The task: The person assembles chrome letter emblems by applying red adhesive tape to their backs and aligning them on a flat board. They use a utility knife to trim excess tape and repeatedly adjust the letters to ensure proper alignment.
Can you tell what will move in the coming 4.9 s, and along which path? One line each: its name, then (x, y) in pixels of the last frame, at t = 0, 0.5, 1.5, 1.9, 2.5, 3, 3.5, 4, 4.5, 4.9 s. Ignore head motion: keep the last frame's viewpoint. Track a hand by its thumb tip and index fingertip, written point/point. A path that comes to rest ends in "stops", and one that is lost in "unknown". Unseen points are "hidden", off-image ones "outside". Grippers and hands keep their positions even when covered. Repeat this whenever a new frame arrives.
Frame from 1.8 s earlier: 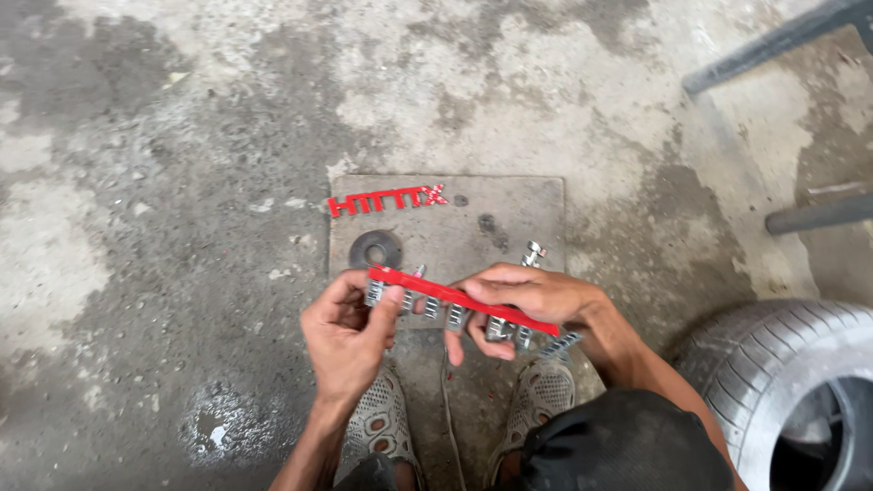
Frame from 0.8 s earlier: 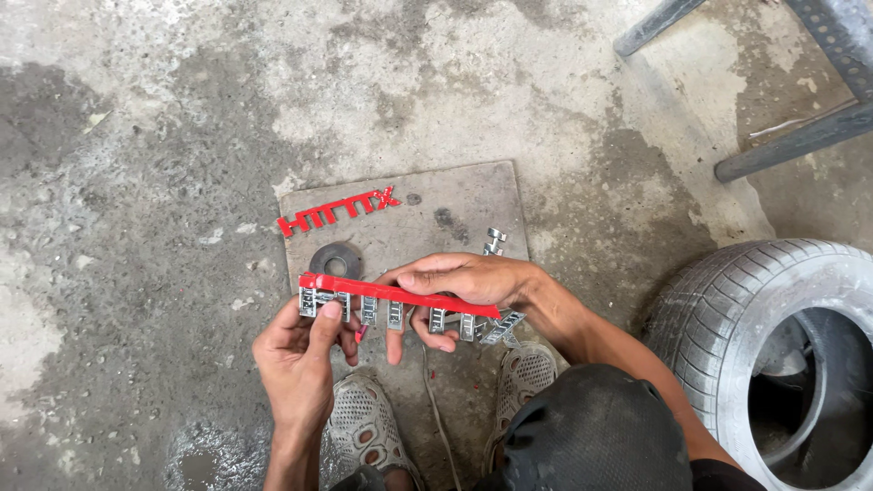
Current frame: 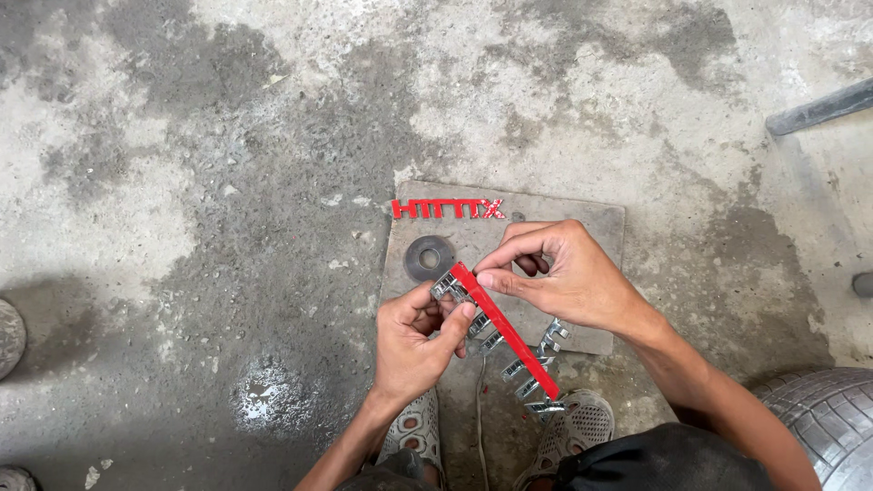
large chrome letter emblem: (499, 338) (501, 344) (481, 327) (449, 302) (452, 258) (462, 263) (502, 275) (542, 297) (507, 322) (499, 351)
small piece of red tape: (469, 282) (474, 287) (534, 266) (567, 355) (598, 252) (586, 247) (702, 158) (790, 134) (761, 99) (534, 192)
left hand: (470, 307)/(466, 313) (473, 314)/(471, 318) (436, 288)/(439, 296) (383, 275)/(394, 268) (384, 293)/(375, 297) (389, 304)/(376, 306) (437, 318)/(418, 322) (472, 341)/(465, 303) (548, 278)/(543, 282) (556, 301)/(543, 307)
right hand: (485, 281)/(480, 274) (485, 290)/(482, 280) (543, 263)/(540, 260) (579, 355)/(578, 352) (611, 256)/(602, 253) (605, 252)/(600, 245) (692, 159)/(709, 158) (792, 143)/(798, 140) (747, 102)/(757, 95) (539, 197)/(550, 177)

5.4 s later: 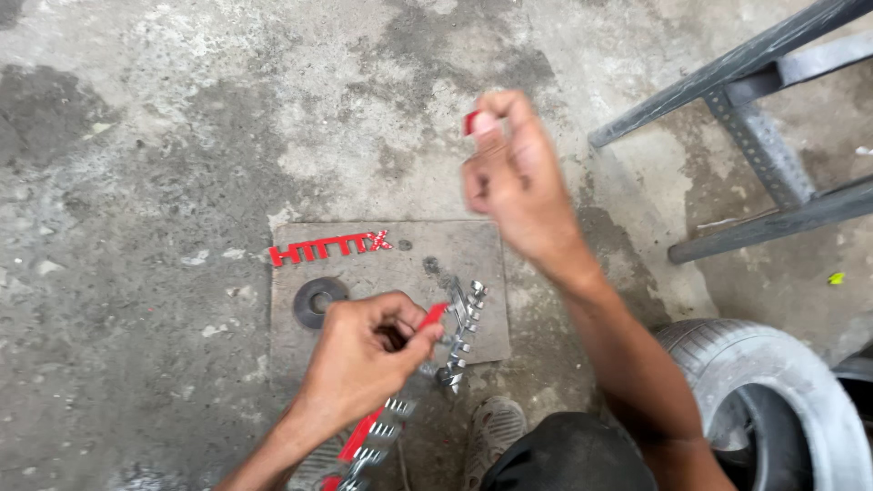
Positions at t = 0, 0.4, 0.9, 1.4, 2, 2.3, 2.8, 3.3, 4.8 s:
large chrome letter emblem: (405, 382) (382, 347) (378, 359) (374, 347) (374, 340) (382, 329) (380, 332) (394, 323) (400, 323)
small piece of red tape: (472, 123) (481, 258) (454, 285) (460, 279) (465, 261) (462, 247) (463, 282) (461, 287) (460, 293)
left hand: (439, 326)/(429, 336) (401, 304)/(394, 309) (410, 306)/(405, 305) (398, 296)/(392, 299) (413, 290)/(406, 285) (420, 297)/(409, 291) (419, 296)/(409, 291) (416, 299)/(407, 297) (438, 305)/(432, 311)
right hand: (469, 119)/(460, 132) (487, 262)/(492, 258) (467, 284)/(467, 276) (481, 276)/(471, 274) (472, 267)/(474, 249) (467, 252)/(467, 240) (478, 292)/(477, 269) (471, 292)/(471, 270) (470, 291)/(476, 275)

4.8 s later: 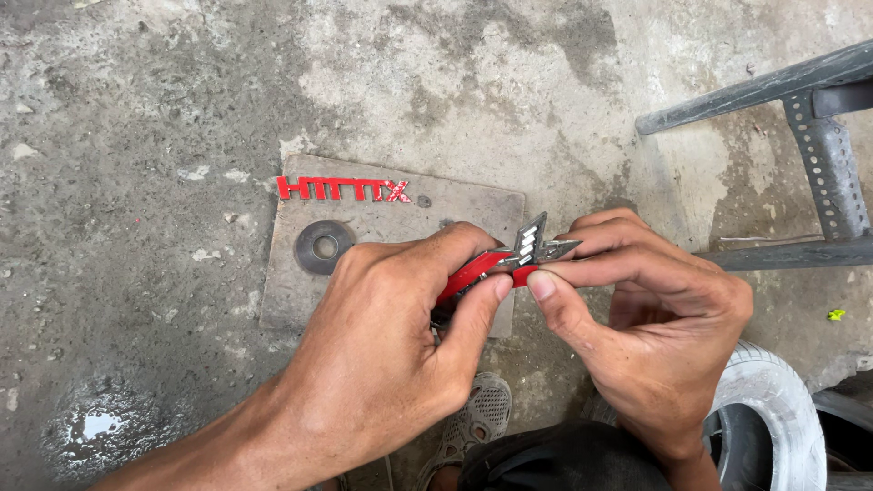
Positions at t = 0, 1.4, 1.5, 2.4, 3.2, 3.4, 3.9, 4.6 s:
large chrome letter emblem: (450, 297) (443, 284) (439, 280) (435, 273) (476, 237) (480, 224) (485, 183) (473, 196)
small piece of red tape: (524, 276) (528, 264) (523, 265) (511, 239) (548, 164) (558, 160) (550, 103) (530, 102)
left hand: (505, 287)/(493, 291) (508, 272)/(506, 275) (507, 270)/(507, 273) (460, 273)/(459, 281) (404, 324)/(423, 325) (412, 333)/(419, 328) (393, 314)/(402, 295) outside/(131, 292)
right hand: (534, 275)/(548, 260) (565, 252)/(619, 234) (578, 245)/(616, 214) (521, 236)/(524, 190) (518, 198)/(502, 201) (523, 197)/(498, 196) (458, 257)/(451, 235) (457, 273)/(445, 252)

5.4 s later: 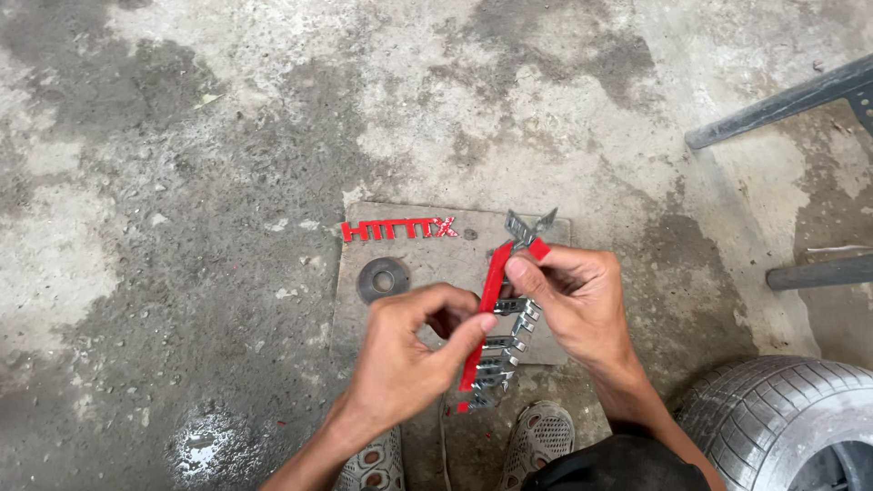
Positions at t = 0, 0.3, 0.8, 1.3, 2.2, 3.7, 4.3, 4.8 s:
large chrome letter emblem: (496, 314) (493, 330) (499, 331) (514, 317) (523, 295) (535, 293) (548, 284) (547, 284)
small piece of red tape: (539, 248) (532, 269) (533, 258) (558, 236) (576, 235) (594, 215) (606, 208) (609, 212)
thin strip of excess red and black tape: hidden hidden (486, 287) (481, 356) (503, 310) (488, 341) (497, 327) (494, 329)
left hand: (490, 319)/(484, 310) (479, 286)/(473, 271) (479, 293)/(474, 288) (446, 369)/(448, 364) (499, 309)/(500, 292) (474, 356)/(473, 350) (468, 373)/(477, 355) (483, 371)/(485, 359)
right hand: (515, 268)/(503, 263) (505, 289)/(499, 288) (510, 279)/(504, 288) (537, 252)/(527, 257) (545, 246)/(536, 246) (574, 220)/(558, 236) (584, 219)/(566, 233) (583, 223)/(564, 232)

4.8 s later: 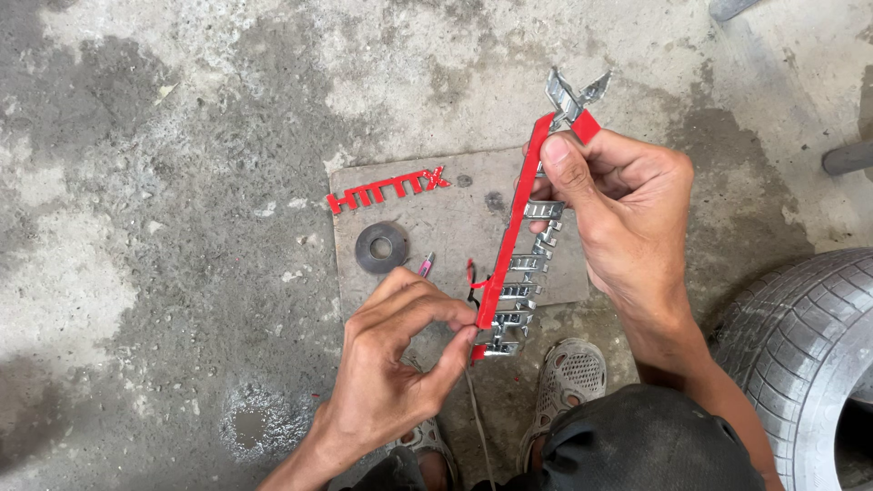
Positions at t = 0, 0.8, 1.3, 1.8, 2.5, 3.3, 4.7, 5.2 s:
large chrome letter emblem: (524, 228) (490, 260) (465, 229) (468, 209) (464, 209) (454, 248) (517, 167) (569, 152)
small piece of red tape: (585, 127) (495, 143) (466, 108) (483, 93) (485, 94) (445, 133) (577, 38) (687, 80)
thin strip of excess red and black tape: (473, 286) (475, 299) (444, 278) (442, 289) (443, 302) (436, 284) (467, 311) (448, 280)
left hand: (469, 334)/(467, 322) (485, 344)/(484, 341) (445, 309)/(440, 298) (407, 287)/(405, 267) (392, 289)/(410, 293) (426, 286)/(426, 275) (463, 282)/(482, 253) (481, 281)/(462, 229)
right hand: (553, 147)/(536, 162) (495, 183)/(467, 160) (476, 278)/(451, 178) (477, 272)/(471, 170) (464, 272)/(462, 167) (466, 287)/(442, 196) (505, 215)/(530, 113) (525, 181)/(592, 104)

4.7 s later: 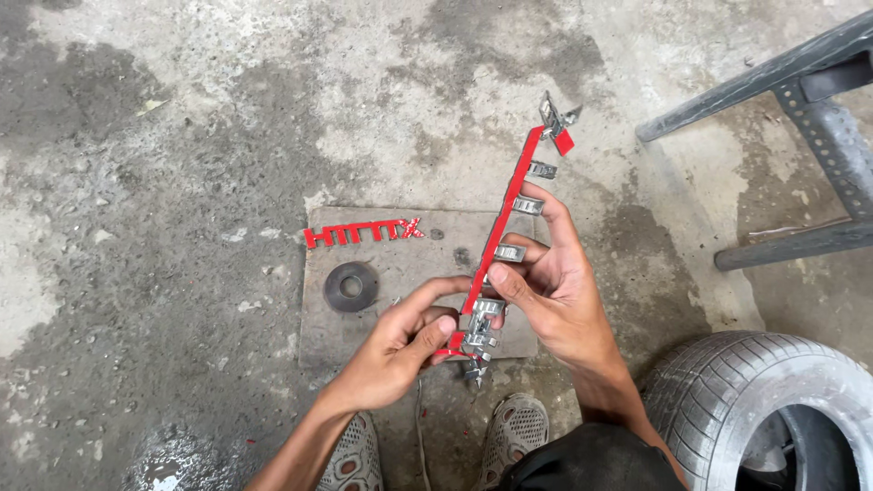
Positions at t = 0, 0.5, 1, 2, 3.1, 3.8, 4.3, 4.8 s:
large chrome letter emblem: (507, 229) (546, 224) (514, 236) (579, 227) (469, 250) (487, 244) (474, 253) (475, 250)
small piece of red tape: (563, 142) (635, 185) (576, 201) (689, 205) hidden hidden hidden hidden
thin strip of excess red and black tape: (445, 352) (428, 322) (407, 322) hidden hidden hidden hidden hidden
left hand: (444, 325)/(462, 301) (459, 325)/(445, 277) (446, 311)/(450, 316) (307, 363)/(289, 361) (435, 282)/(463, 258) (394, 271)/(431, 260) (392, 273)/(415, 271) (394, 271)/(418, 269)
right hand: (495, 267)/(520, 188) (510, 241)/(565, 190) (503, 245)/(517, 201) (548, 244)/(609, 191) (484, 254)/(475, 228) (548, 240)/(533, 223) (512, 264)/(519, 228) (520, 259)/(546, 215)

